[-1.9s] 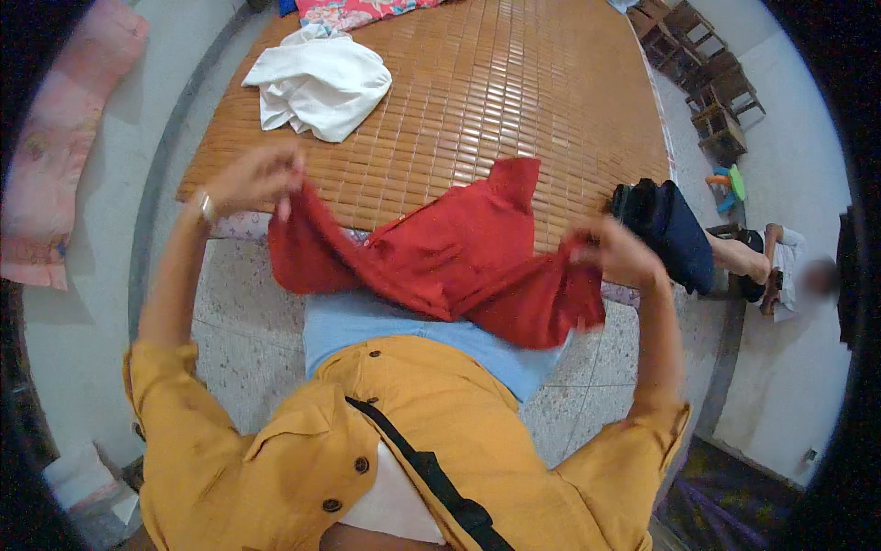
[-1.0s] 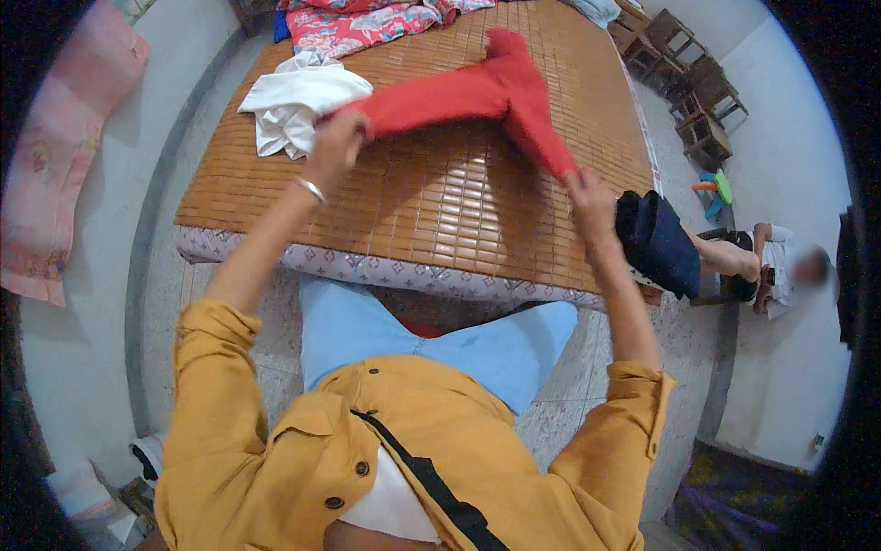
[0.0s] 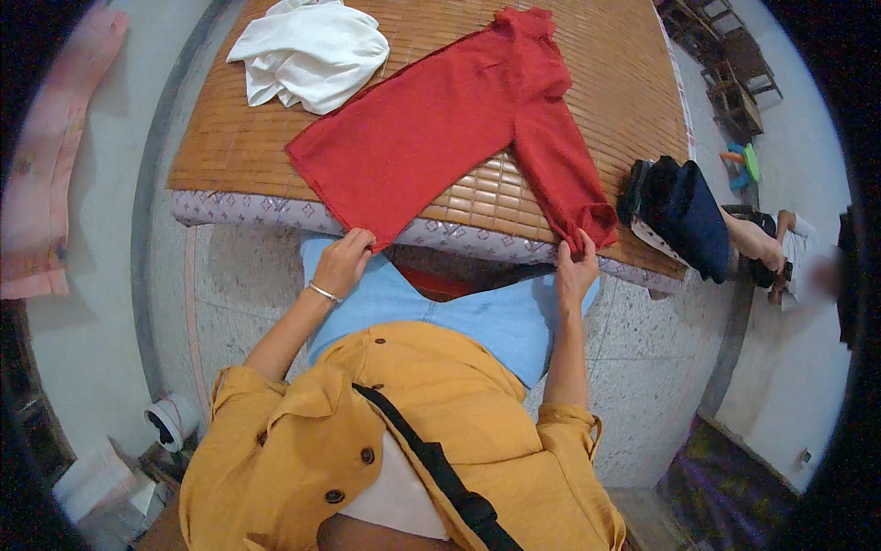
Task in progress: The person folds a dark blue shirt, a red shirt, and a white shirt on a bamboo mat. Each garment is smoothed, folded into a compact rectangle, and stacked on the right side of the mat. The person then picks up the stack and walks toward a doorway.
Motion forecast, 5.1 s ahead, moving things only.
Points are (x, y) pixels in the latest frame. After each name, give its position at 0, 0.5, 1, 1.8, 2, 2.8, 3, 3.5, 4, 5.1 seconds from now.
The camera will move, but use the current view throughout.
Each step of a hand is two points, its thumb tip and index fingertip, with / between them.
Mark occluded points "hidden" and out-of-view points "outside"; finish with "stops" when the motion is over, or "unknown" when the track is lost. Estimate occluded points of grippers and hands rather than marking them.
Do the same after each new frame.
red shirt: (447, 124) (428, 127) (415, 123) (411, 128) (414, 126) (412, 124) (411, 125) (409, 123) (416, 129) (386, 156)
left hand: (367, 253)/(368, 243) (372, 256)/(373, 246) (365, 238)/(363, 223) (345, 168)/(336, 155) (363, 173)/(359, 162) (354, 164)/(344, 141) (378, 185)/(378, 162) (375, 195)/(373, 167) (388, 228)/(402, 189) (427, 203)/(433, 165)
right hand: (568, 239)/(578, 226) (609, 214)/(622, 209) (394, 205)/(373, 189) (380, 194)/(394, 159) (391, 181)/(393, 166) (375, 216)/(376, 185) (409, 189)/(416, 161) (398, 207)/(400, 174) (476, 152)/(473, 144) (518, 150)/(516, 157)

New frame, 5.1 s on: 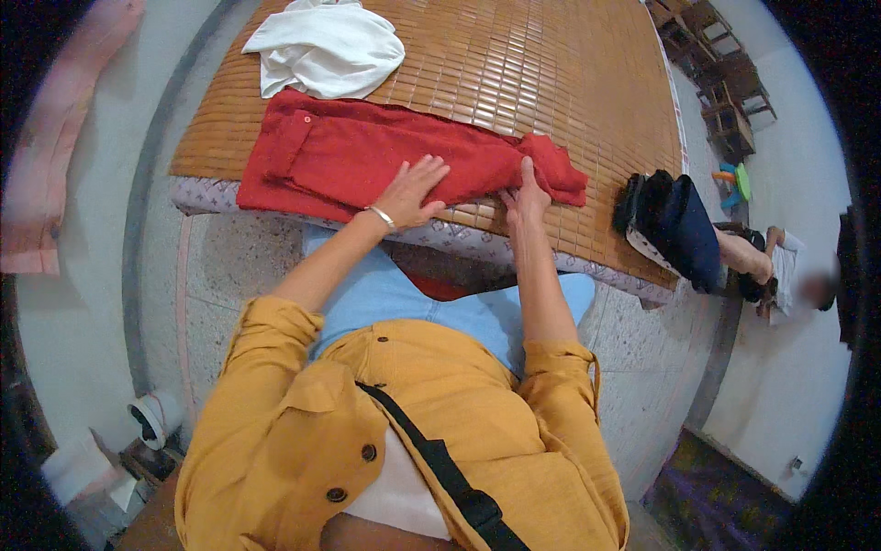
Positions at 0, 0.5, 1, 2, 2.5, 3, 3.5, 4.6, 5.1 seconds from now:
red shirt: (399, 156) (393, 167) (350, 155) (431, 165) (510, 157) (482, 180) (471, 162) (470, 160) (466, 155)
left hand: (436, 205)/(445, 168) (471, 228)/(474, 194) (322, 197)/(312, 188) (379, 211)/(355, 177) (422, 215)/(418, 182) (464, 201)/(469, 191) (425, 140)/(449, 174) (430, 166)/(428, 163) (419, 168)/(408, 152)
right hand: (526, 161)/(523, 168) (565, 165)/(558, 166) (348, 201)/(363, 167) (510, 158)/(510, 154) (512, 209)/(512, 201) (452, 248)/(441, 246) (498, 170)/(477, 172) (517, 165)/(537, 163) (525, 152)/(547, 141)

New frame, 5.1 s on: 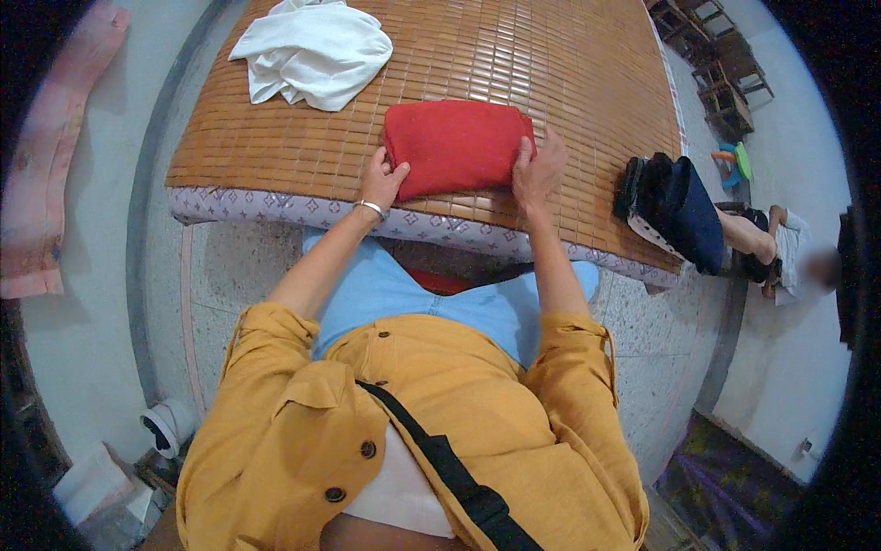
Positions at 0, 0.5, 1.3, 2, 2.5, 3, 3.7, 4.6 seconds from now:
red shirt: (457, 147) (455, 146) (483, 146) (712, 216) (702, 209) stops
white shirt: (314, 54) (314, 54) (314, 54) (314, 54) (314, 54) (310, 51) (429, 170) (423, 149)
left hand: (411, 163)/(399, 148) (406, 177)/(384, 157) (426, 216)/(424, 204) (415, 218)/(416, 209) (367, 148)/(362, 122) (352, 112)/(349, 105) (411, 197)/(392, 179) (345, 141)/(343, 136)
right hand: (518, 140)/(540, 127) (500, 180)/(525, 171) (490, 149)/(487, 133) (707, 228)/(708, 220) (657, 236)/(659, 233) (569, 235)/(568, 227) (487, 233)/(487, 216) (473, 243)/(461, 219)

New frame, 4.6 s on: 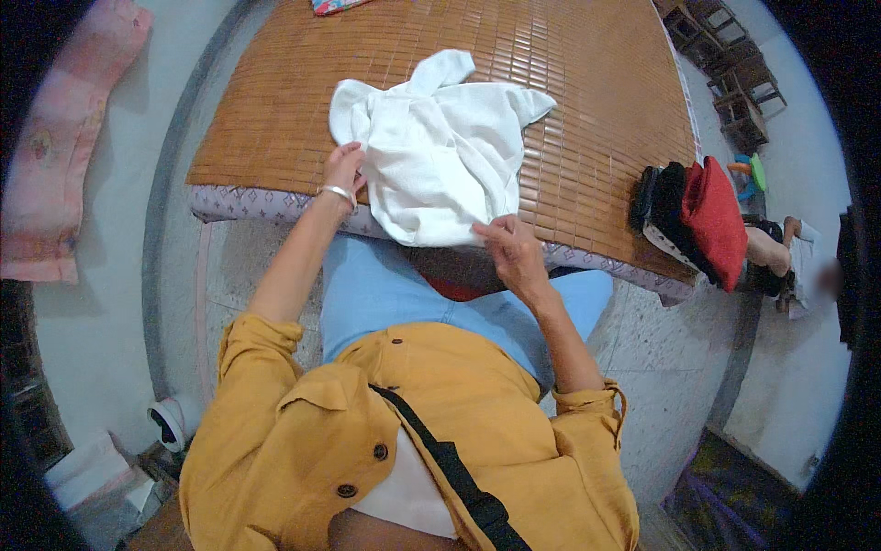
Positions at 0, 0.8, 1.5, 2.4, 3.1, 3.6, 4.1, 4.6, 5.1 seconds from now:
white shirt: (438, 154) (426, 169) (401, 161) (440, 174) (499, 206) (492, 207) (521, 72) (521, 120) outside
left hand: (362, 146)/(360, 141) (361, 204)/(362, 167) (342, 236)/(338, 212) (403, 256)/(409, 234) (440, 283)/(443, 252) (381, 218)/(391, 204) outside unknown
right hand: (486, 248)/(474, 224) (438, 277)/(428, 263) (403, 188)/(390, 175) (537, 207)/(537, 181) (660, 222)/(663, 211) (676, 193)/(675, 188) (781, 103)/(775, 86) (827, 171)/(816, 153) unknown

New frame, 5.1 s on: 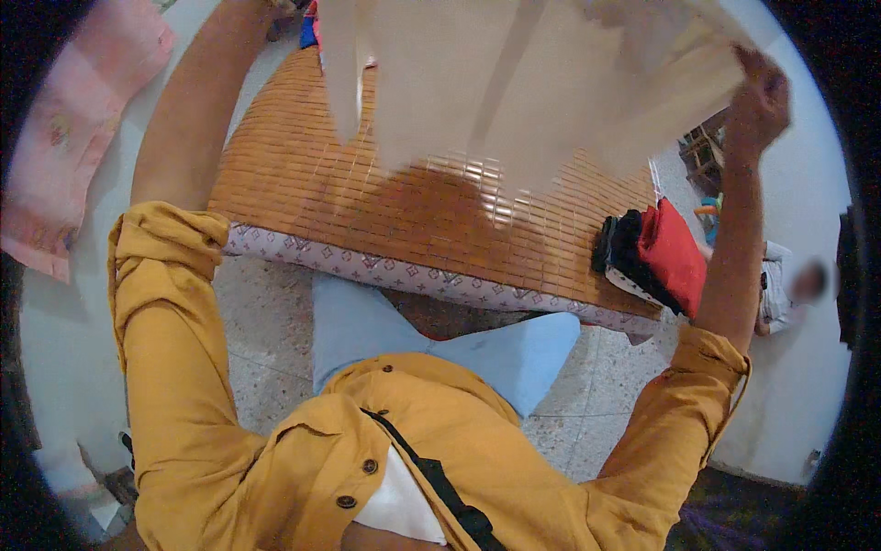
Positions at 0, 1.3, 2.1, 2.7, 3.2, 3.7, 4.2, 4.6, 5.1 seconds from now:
white shirt: (509, 80) (433, 180) (388, 182) (385, 189) (378, 199) stops
left hand: outside (323, 175)/(317, 153) (364, 265)/(370, 237) (308, 235)/(311, 232) (375, 259)/(376, 245) (459, 291)/(463, 278) (455, 283)/(465, 275) (460, 299)/(466, 287) (442, 262)/(441, 255)
right hand: (747, 63)/(740, 55) (392, 284)/(392, 272) (522, 215)/(533, 202) (505, 263)/(507, 262) (468, 287)/(470, 289) (473, 284)/(480, 269) (488, 276)/(484, 267) (490, 258)/(465, 257) (467, 274)/(476, 262)

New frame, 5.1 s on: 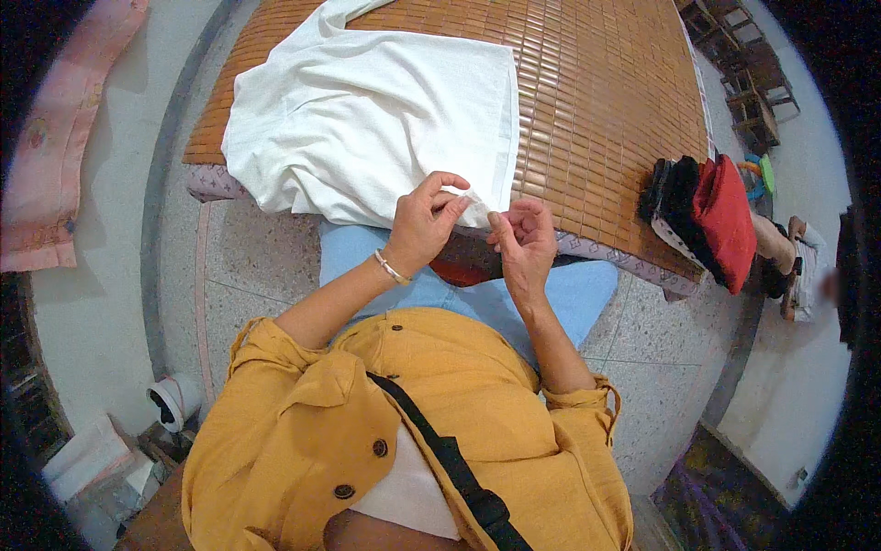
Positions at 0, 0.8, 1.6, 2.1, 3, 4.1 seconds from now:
white shirt: (381, 124) (383, 122) (382, 158) (381, 156) (406, 174) (390, 163)
left hand: (465, 202)/(463, 192) (471, 228)/(476, 218) (449, 322)/(456, 313) (431, 337)/(441, 328) (432, 374)/(435, 365) (494, 250)/(501, 240)
right hand: (495, 216)/(507, 200) (498, 222)/(490, 231) (484, 147)/(488, 125) (516, 111)/(519, 120) (565, 114)/(570, 118) (528, 153)/(525, 143)

